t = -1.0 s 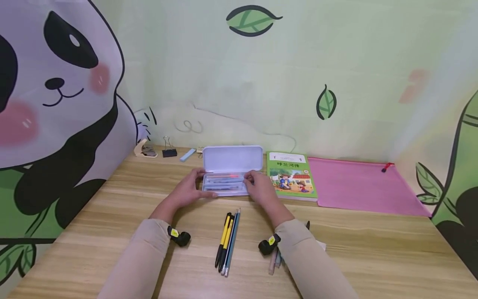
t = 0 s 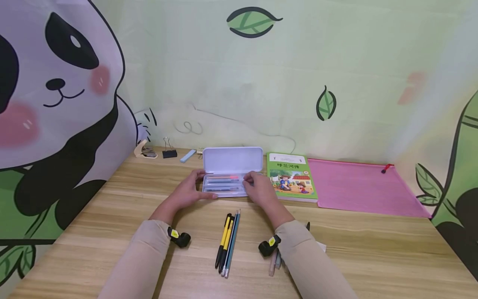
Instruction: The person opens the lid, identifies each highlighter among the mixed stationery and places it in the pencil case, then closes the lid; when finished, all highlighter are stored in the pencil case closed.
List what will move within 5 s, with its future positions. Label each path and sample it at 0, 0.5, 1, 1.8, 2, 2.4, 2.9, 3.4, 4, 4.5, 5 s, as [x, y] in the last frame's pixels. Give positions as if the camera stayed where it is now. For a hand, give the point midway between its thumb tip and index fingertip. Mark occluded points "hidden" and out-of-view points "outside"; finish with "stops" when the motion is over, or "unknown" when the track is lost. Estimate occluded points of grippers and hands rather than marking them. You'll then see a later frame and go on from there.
coral pink highlighter: [273, 264] [273, 264] [273, 264] [273, 264] [273, 264] [273, 264] [274, 252] [267, 248] [264, 224] [270, 211] [248, 182]
right hand: [241, 178] [236, 175] [234, 187] [274, 218] [274, 222] [274, 223] [273, 223] [273, 227] [275, 212] [281, 197] [259, 179]

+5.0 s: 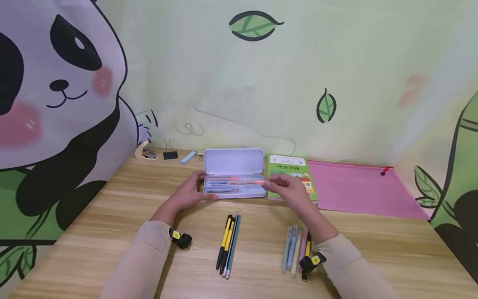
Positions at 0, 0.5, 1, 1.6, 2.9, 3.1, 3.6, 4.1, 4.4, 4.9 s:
coral pink highlighter: [249, 183] [223, 178] stops
pale green highlighter: [287, 249] [287, 249] [287, 249] [287, 249] [287, 249] [274, 242] [257, 231] [256, 226] [258, 222] [236, 188]
right hand: [260, 180] [237, 173] [239, 177] [241, 177] [269, 220] [268, 222] [266, 222] [265, 213] [268, 207] [252, 183]

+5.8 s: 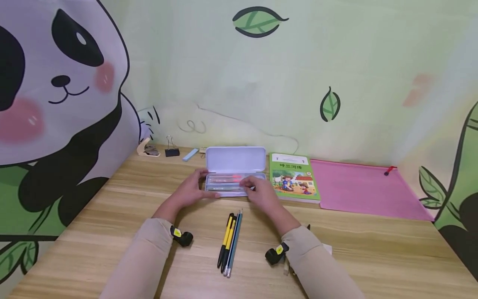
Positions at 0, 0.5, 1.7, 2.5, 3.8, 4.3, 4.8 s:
blue highlighter: [284, 243] [284, 243] [284, 243] [277, 239] [273, 214] [264, 187] [224, 170]
right hand: [239, 184] [239, 183] [250, 199] [278, 218] [282, 201] [272, 177] [234, 162]

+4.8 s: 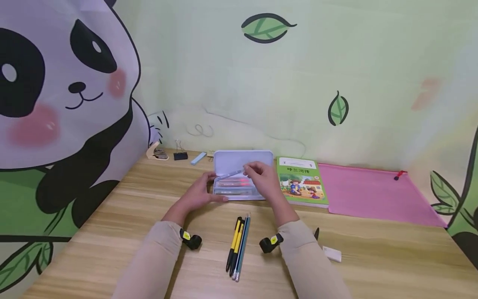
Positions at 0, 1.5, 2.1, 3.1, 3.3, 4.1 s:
pale yellow highlighter: [299, 256] [299, 256] [299, 256] [299, 256] [298, 256] [280, 226]
right hand: [242, 166] [251, 176] [241, 171] [295, 227] [293, 229] [291, 218]

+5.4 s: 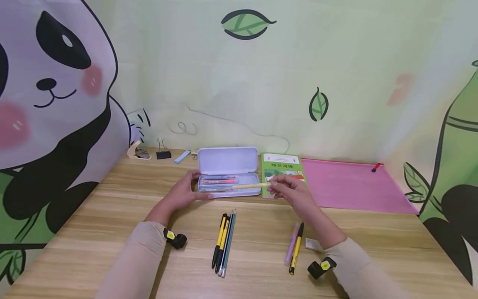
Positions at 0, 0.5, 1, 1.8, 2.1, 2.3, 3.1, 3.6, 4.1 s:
pale yellow highlighter: [252, 186] [220, 173] [221, 180] stops
right hand: [265, 180] [232, 167] [236, 177] [236, 179] [237, 179] [237, 178] [228, 164] [267, 193] [284, 219]

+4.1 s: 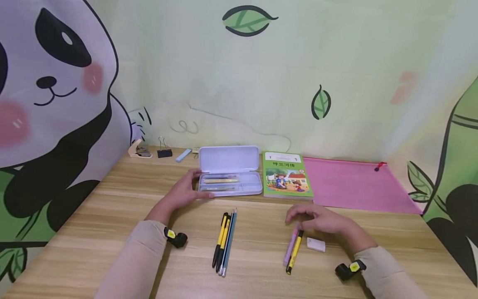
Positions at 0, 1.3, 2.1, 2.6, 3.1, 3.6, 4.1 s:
purple highlighter: [291, 247] [266, 199] [223, 183] [223, 184] [220, 184] hidden hidden
right hand: [285, 219] [275, 191] [233, 180] [234, 179] [253, 165] [254, 163] unknown

